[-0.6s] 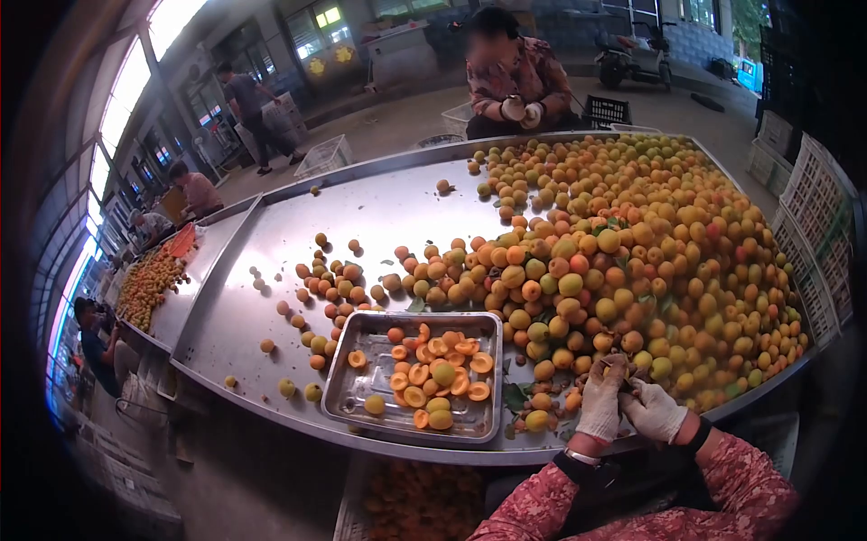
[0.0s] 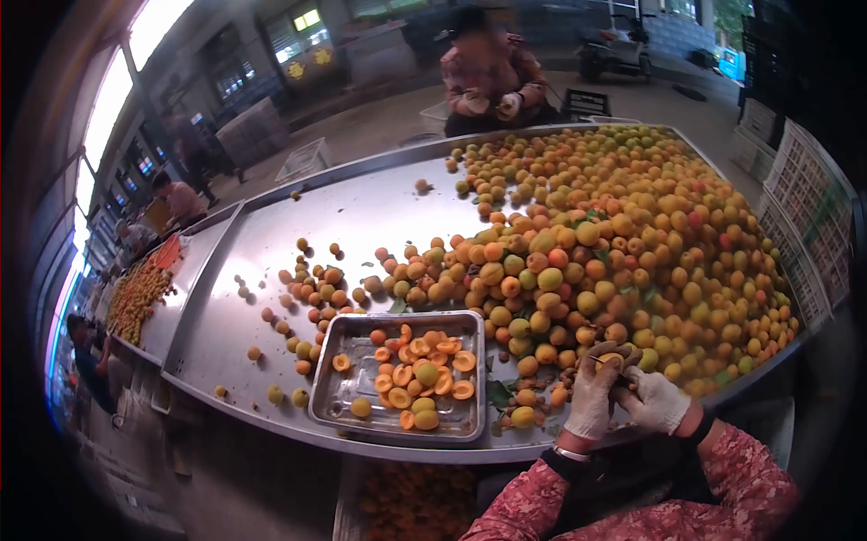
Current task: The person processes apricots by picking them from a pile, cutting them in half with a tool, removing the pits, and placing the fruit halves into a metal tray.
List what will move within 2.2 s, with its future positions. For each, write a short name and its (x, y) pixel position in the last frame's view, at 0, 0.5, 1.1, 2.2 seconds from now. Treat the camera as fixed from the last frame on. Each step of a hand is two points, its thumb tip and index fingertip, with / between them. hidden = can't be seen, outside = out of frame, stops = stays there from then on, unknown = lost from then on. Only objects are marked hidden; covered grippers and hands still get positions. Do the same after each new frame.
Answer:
yellow apricot: (611, 362) (629, 358) (630, 366) (635, 361)
small metal knife: (625, 377) (641, 382) (623, 370) (661, 352)
left hand: (613, 360)/(614, 345) (632, 362)/(627, 340) (636, 374)/(633, 348) (638, 364)/(632, 346)
right hand: (615, 394)/(622, 380) (631, 388)/(642, 357) (636, 391)/(641, 350) (646, 359)/(646, 370)

